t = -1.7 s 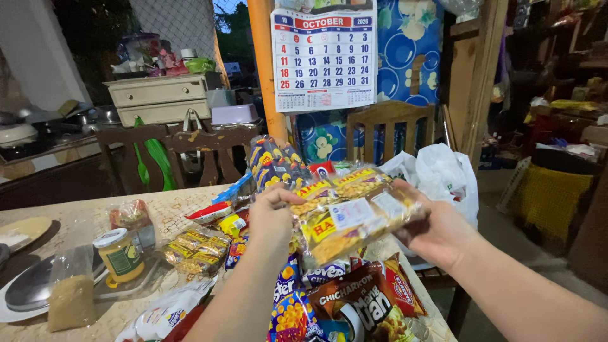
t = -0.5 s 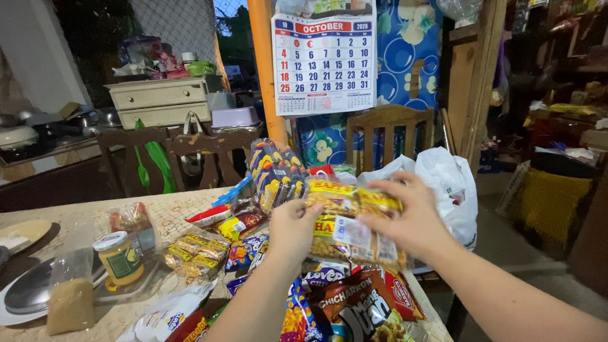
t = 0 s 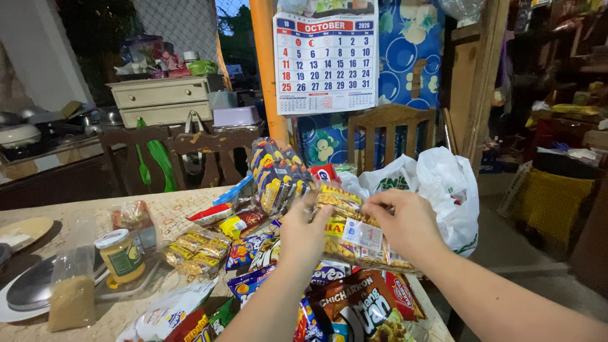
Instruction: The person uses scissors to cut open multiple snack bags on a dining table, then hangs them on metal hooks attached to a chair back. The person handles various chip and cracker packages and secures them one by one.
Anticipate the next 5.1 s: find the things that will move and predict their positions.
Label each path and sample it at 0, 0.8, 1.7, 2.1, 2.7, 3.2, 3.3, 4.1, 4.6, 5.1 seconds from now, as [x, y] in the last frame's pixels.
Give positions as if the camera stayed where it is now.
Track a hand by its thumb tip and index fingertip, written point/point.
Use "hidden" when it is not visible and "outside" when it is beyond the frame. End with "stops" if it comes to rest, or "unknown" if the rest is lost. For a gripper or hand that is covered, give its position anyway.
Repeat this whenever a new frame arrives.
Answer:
yellow Happy peanut multipack: [353, 233] [363, 250] [260, 223] [235, 265] [235, 265] [235, 265] [235, 265] hidden hidden hidden
red Chippy barbecue bag: [211, 214] [211, 214] [211, 214] [211, 214] [211, 214] [231, 199] [237, 190] [311, 220] [338, 283] outside
left hand: [330, 207]/[325, 201] [350, 216]/[348, 212] [227, 237]/[220, 239] [212, 226]/[210, 226] [225, 227]/[224, 220] [231, 225]/[232, 208] [238, 218]/[237, 198] [277, 200]/[265, 206] [329, 263]/[322, 240] [357, 314]/[349, 284]
right hand: [368, 208]/[369, 204] [359, 219]/[359, 213] [303, 228]/[305, 218] [268, 216]/[265, 213] [265, 215]/[263, 213] [267, 205]/[271, 201] [271, 195]/[281, 196] [333, 224]/[332, 209] [353, 230]/[347, 226] [366, 262]/[361, 270]

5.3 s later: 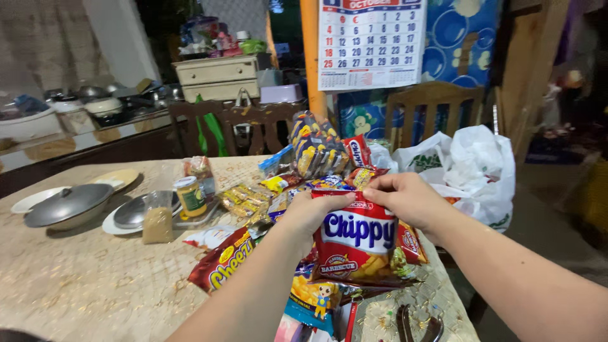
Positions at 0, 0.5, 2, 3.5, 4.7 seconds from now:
red Chippy barbecue bag: [357, 237] [324, 242] [347, 227] [394, 222] [395, 228]
metal plier-style hole punch: [418, 326] [422, 340] [375, 164] [449, 132] [428, 146]
left hand: [353, 199]/[351, 198] [316, 204]/[314, 202] [343, 184]/[345, 181] [400, 186]/[397, 187] [398, 181]/[399, 178]
right hand: [366, 193]/[364, 200] [397, 309]/[431, 297] [356, 188]/[371, 192] [535, 46]/[470, 84] [472, 72]/[434, 105]

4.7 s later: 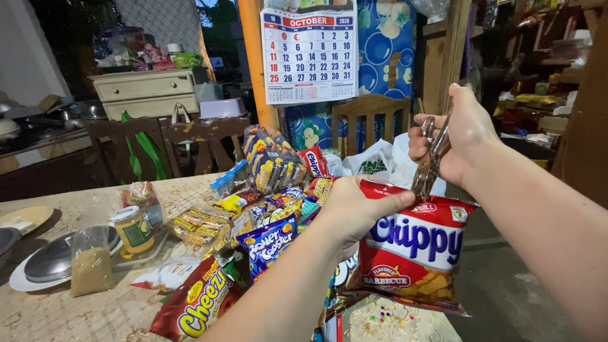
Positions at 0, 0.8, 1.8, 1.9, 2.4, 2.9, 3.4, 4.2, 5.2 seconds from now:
red Chippy barbecue bag: [413, 247] [418, 239] [426, 241] [426, 241] [429, 246] [407, 267] [386, 275] [381, 268] [273, 242]
metal plier-style hole punch: [429, 160] [434, 153] [437, 156] [438, 156] [439, 162] [402, 204] [384, 228] [444, 235] [406, 251]
left hand: [409, 197]/[404, 193] [408, 173]/[405, 186] [419, 175]/[412, 188] [420, 174]/[415, 188] [423, 179]/[420, 188] [426, 111]/[404, 136] [403, 145]/[393, 153] [371, 246]/[361, 227] [268, 217]/[267, 203]
right hand: [456, 88]/[421, 119] [466, 79]/[429, 109] [466, 88]/[429, 114] [465, 89]/[429, 114] [462, 99]/[429, 118] [398, 116]/[390, 131] [374, 144]/[372, 160] [392, 247]/[388, 239] [357, 216]/[356, 225]

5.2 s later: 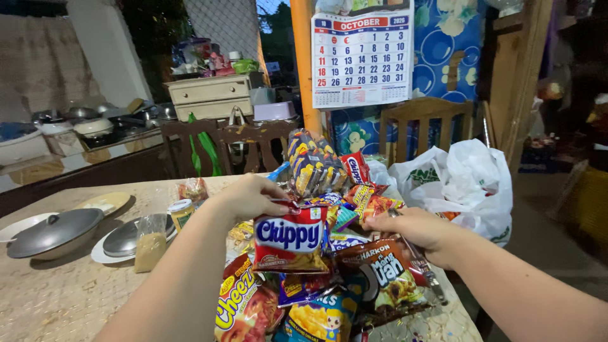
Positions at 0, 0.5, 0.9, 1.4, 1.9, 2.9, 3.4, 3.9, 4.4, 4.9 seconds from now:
metal plier-style hole punch: [420, 261] [409, 252] [389, 231] [385, 215] [381, 210] [455, 199] [469, 148] [426, 169] [413, 170] [410, 171]
dark red Cheezy corn crunch bag: [382, 206] [382, 206] [382, 206] [362, 197] [362, 180] [409, 198] [404, 237] [383, 245] [369, 242] [369, 242]
left hand: [287, 215]/[288, 203] [279, 225]/[293, 207] [314, 207]/[320, 202] [327, 199]/[333, 193] [337, 185]/[332, 181] [399, 172]/[395, 170] [398, 196]/[396, 193] [393, 211]/[388, 205] [383, 205]/[380, 200] [383, 205]/[379, 201]
right hand: [371, 221]/[371, 230] [372, 209]/[365, 216] [362, 194]/[358, 196] [374, 193]/[371, 196] [381, 178]/[376, 177] [420, 163]/[416, 167] [542, 59]/[483, 104] [471, 100]/[425, 131] [453, 102]/[411, 132] [443, 103]/[407, 133]

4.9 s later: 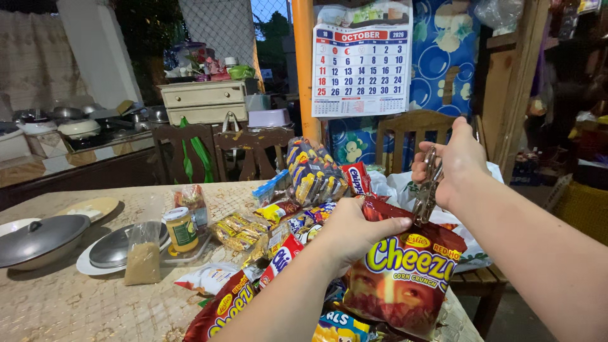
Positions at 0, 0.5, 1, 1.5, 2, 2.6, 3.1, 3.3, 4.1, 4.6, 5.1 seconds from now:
metal plier-style hole punch: [427, 188] [428, 191] [431, 193] [412, 209] [378, 231] [390, 183] [425, 274] [461, 340] outside stops
dark red Cheezy corn crunch bag: [403, 270] [405, 270] [407, 273] [406, 278] [387, 278] [361, 256] [313, 211] [328, 224] [403, 294] outside hidden
left hand: [408, 226]/[401, 221] [410, 229]/[404, 221] [413, 233]/[407, 224] [396, 169]/[398, 176] [387, 149]/[377, 152] [336, 255]/[336, 243] [307, 219]/[298, 212] [320, 227]/[309, 217] [382, 283]/[379, 260] outside unknown
right hand: [464, 120]/[425, 148] [463, 127]/[430, 149] [459, 132]/[431, 152] [420, 141]/[401, 158] [361, 159]/[357, 160] [444, 120]/[418, 136] [398, 220]/[395, 238] [440, 303]/[449, 305] [432, 228]/[458, 201] outside unknown

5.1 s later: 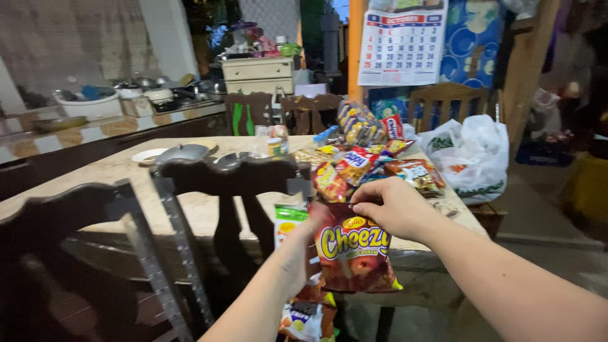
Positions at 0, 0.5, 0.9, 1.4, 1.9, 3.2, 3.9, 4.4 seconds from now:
dark red Cheezy corn crunch bag: [354, 247] [252, 255] [216, 257] [214, 261] [224, 266] [195, 231] [206, 237] [192, 234]
gray hanging strip with hooks: [179, 233] [179, 233] [193, 240] [188, 229] [196, 225] [187, 244] [180, 251] [164, 253]
left hand: [319, 210]/[331, 221] [208, 234]/[212, 243] [219, 226]/[222, 231] [219, 229]/[216, 234] [222, 223]/[209, 228] [196, 248]/[205, 242] [197, 250]/[205, 243] [189, 244]/[189, 226]
right hand: [356, 210]/[355, 205] [257, 227]/[257, 225] [221, 228]/[223, 225] [221, 237]/[224, 235] [229, 241]/[231, 240] [189, 196]/[191, 198] [194, 203]/[200, 198] [188, 197]/[189, 200]

